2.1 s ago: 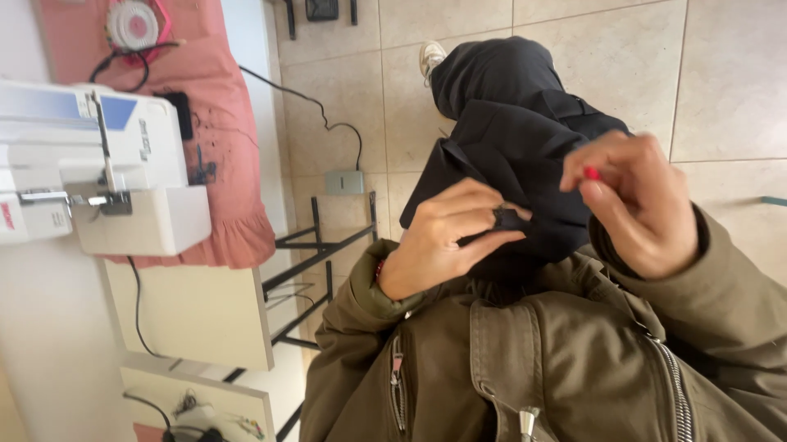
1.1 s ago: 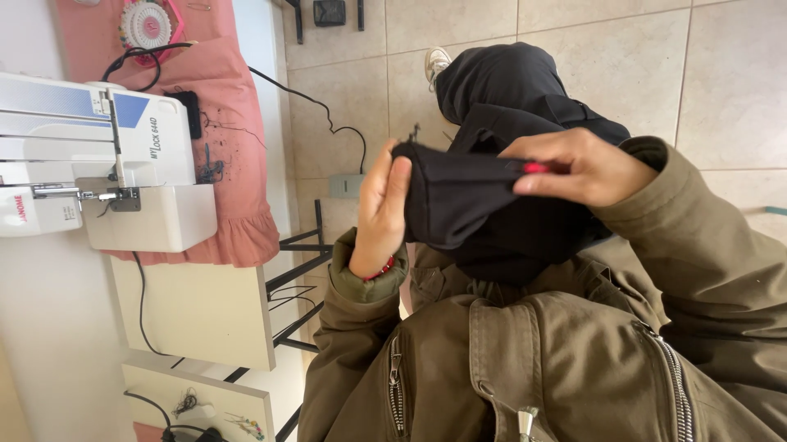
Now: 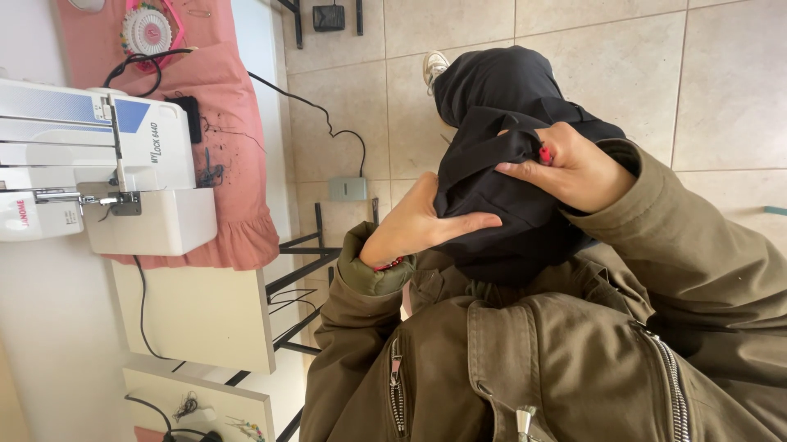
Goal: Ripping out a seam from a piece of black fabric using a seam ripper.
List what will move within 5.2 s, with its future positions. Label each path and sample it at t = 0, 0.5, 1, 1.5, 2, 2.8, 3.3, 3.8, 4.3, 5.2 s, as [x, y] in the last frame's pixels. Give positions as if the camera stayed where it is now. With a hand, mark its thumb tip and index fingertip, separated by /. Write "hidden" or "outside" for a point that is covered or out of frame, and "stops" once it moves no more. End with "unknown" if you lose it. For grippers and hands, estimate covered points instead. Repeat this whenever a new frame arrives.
black fabric garment: [510, 196] [511, 195] [513, 207] [526, 170] [523, 170] [521, 174] [523, 174] [521, 176] [516, 184] [508, 193]
red seam ripper: [545, 155] [556, 156] [555, 185] [554, 217] [541, 216] [540, 219] [536, 220] [538, 222] [593, 167] [562, 167]
left hand: [494, 224]/[472, 190] [503, 224]/[498, 207] [507, 232]/[493, 204] [496, 210]/[484, 194] [499, 209]/[482, 196] [505, 219]/[487, 210] [507, 225]/[498, 186] [510, 225]/[489, 211] [501, 224]/[483, 209] [504, 235]/[500, 191]
right hand: [507, 168]/[517, 162] [509, 195]/[518, 198] [475, 202]/[450, 192] [556, 224]/[538, 199] [545, 222]/[547, 205] [543, 225]/[540, 207] [541, 223]/[537, 207] [543, 226]/[542, 213] [559, 193]/[558, 176] [525, 181]/[516, 166]

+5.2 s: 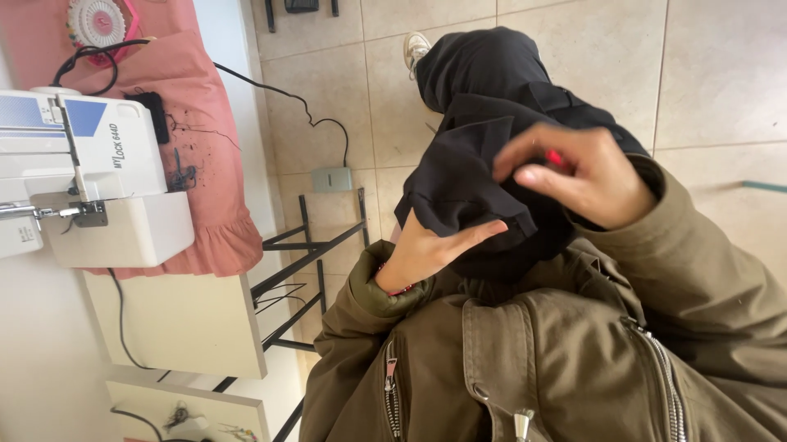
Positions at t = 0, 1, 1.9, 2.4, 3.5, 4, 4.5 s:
black fabric garment: [498, 187] [491, 177] [502, 179] [514, 156] [483, 155] [495, 174] [499, 175]
red seam ripper: [553, 157] [529, 176] [593, 174] [579, 2] [535, 189] [602, 159] [621, 142]
left hand: [495, 231]/[489, 184] [511, 237]/[491, 188] [468, 205]/[468, 190] [497, 180]/[501, 150] [487, 143]/[473, 178] [485, 139]/[487, 136] [469, 111]/[477, 135]
right hand: [515, 173]/[505, 158] [499, 203]/[471, 188] [550, 171]/[548, 159] [545, 8]/[540, 6] [530, 149]/[533, 130] [553, 147]/[542, 151] [559, 130]/[549, 144]

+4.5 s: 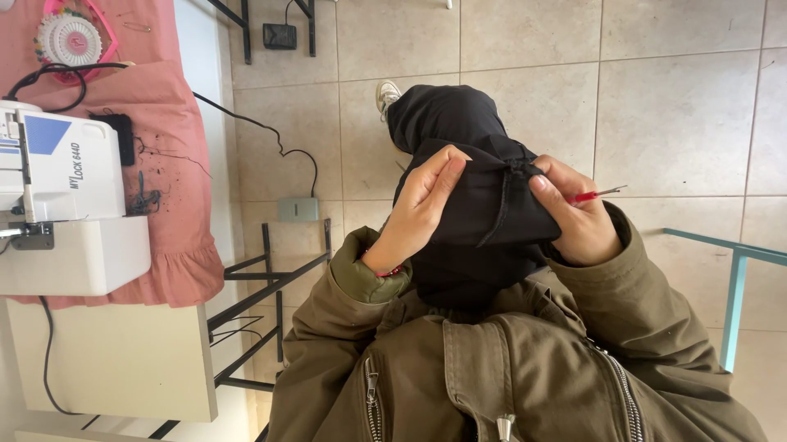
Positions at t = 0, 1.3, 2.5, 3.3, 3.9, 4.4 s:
black fabric garment: [482, 219] [476, 155] [482, 185] [460, 215] [463, 213] [466, 229]
red seam ripper: [587, 196] [682, 136] [479, 317] [484, 182] [526, 180] [513, 180]
left hand: [460, 160]/[464, 181] [397, 148]/[417, 136] [422, 194]/[435, 177] [394, 208]/[399, 159] [429, 191]/[432, 149] [457, 212]/[451, 170]
right hand: [534, 182]/[525, 193] [668, 104]/[630, 77] [466, 315]/[419, 292] [454, 209]/[439, 201] [474, 167]/[489, 177] [468, 171]/[473, 172]

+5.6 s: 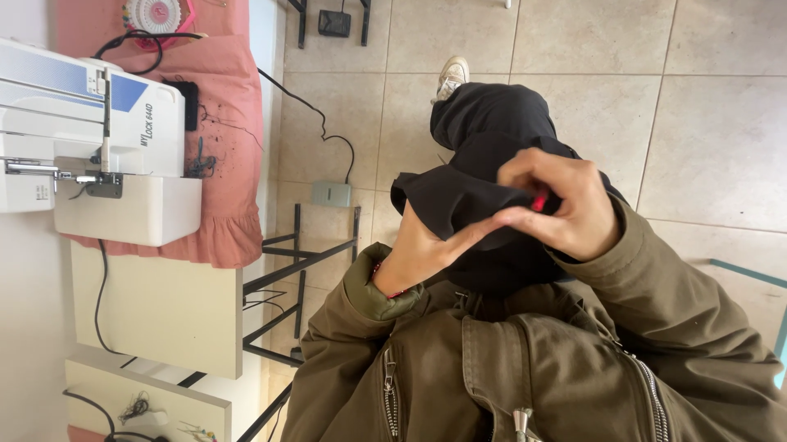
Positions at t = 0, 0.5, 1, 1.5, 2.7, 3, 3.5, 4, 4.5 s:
black fabric garment: [492, 209] [492, 208] [496, 206] [497, 197] [537, 195] [536, 197] stops
red seam ripper: [539, 203] [560, 197] [560, 202] [521, 187] [578, 231] [564, 240] [556, 239] [555, 239] [552, 243]
left hand: [499, 222]/[494, 198] [384, 189]/[450, 157] [500, 224]/[493, 195] [499, 232]/[486, 170] [502, 239]/[506, 225] [498, 229]/[502, 219] [498, 230]/[503, 217] [502, 236]/[505, 218] [504, 240]/[507, 224]
right hand: [503, 199]/[514, 190] [511, 183]/[523, 199] [506, 189]/[514, 198] [493, 210]/[462, 206] [583, 231]/[573, 217] [579, 245]/[565, 225] [560, 245]/[564, 228] [560, 246]/[560, 228] [558, 247]/[559, 233]

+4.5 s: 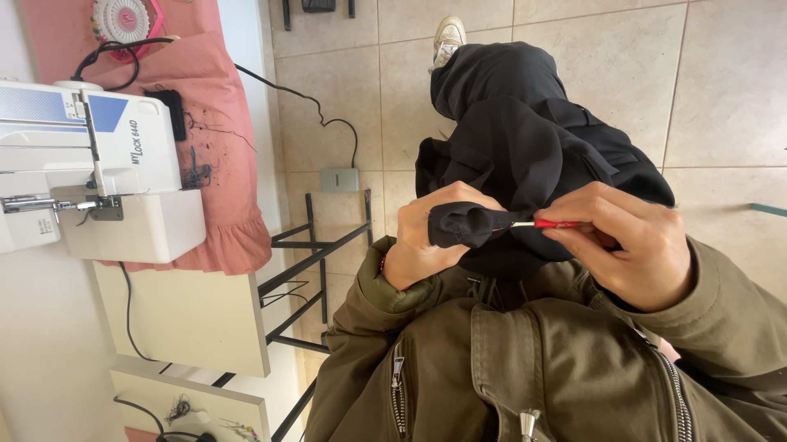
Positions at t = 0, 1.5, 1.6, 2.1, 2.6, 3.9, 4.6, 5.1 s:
black fabric garment: [523, 182] [532, 184] [531, 184] [531, 186] [534, 185] [534, 191] [539, 193] [530, 191]
red seam ripper: [547, 225] [549, 232] [546, 233] [552, 237] [553, 239] [551, 248] [554, 252] [607, 233]
left hand: [495, 227]/[495, 211] [507, 234]/[503, 223] [514, 239]/[502, 224] [517, 242]/[504, 224] [524, 246]/[516, 230] [519, 258]/[511, 242] [524, 262]/[522, 250] [526, 270]/[528, 232]
right hand: [555, 227]/[553, 213] [556, 239]/[553, 223] [557, 239]/[553, 222] [560, 242]/[555, 227] [559, 249]/[556, 236] [554, 257]/[558, 249] [554, 258]/[558, 247] [584, 246]/[592, 233]

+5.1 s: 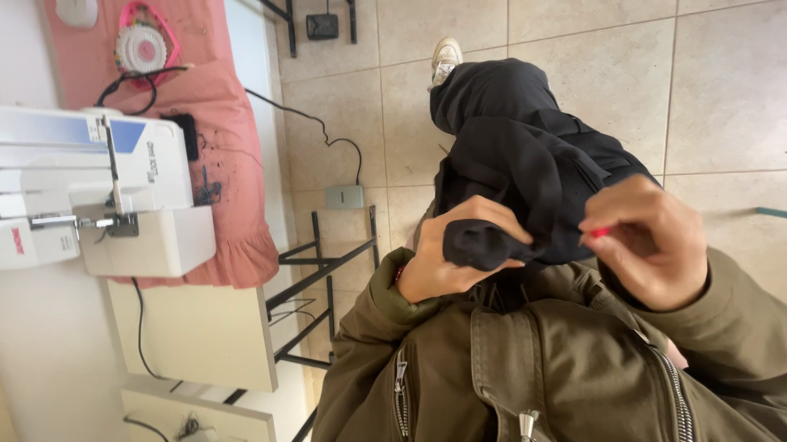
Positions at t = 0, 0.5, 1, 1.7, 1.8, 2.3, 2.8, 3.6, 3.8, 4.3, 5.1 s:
black fabric garment: [523, 194] [515, 189] [512, 187] [508, 188] [508, 185] [513, 177] [530, 184] stops
red seam ripper: [599, 233] [612, 226] [588, 228] [575, 200] [567, 198] [550, 206] [553, 247] [552, 242] [551, 244] stops
left hand: [521, 271]/[522, 233] [492, 224]/[463, 182] [515, 257]/[494, 221] [513, 245]/[496, 199] [513, 243]/[493, 188] [512, 265]/[515, 245] [505, 246]/[502, 225] [506, 248]/[504, 228] [506, 250]/[504, 229] [509, 258]/[505, 232] [514, 261]/[508, 230]
right hand: [577, 246]/[584, 233] [542, 231]/[541, 226] [522, 224]/[532, 214] [525, 216]/[520, 220] [523, 220]/[516, 228] [520, 237]/[513, 236] [569, 254]/[566, 235] [563, 247]/[577, 239] [561, 248]/[573, 239] [557, 253]/[564, 239] [555, 254]/[558, 237]

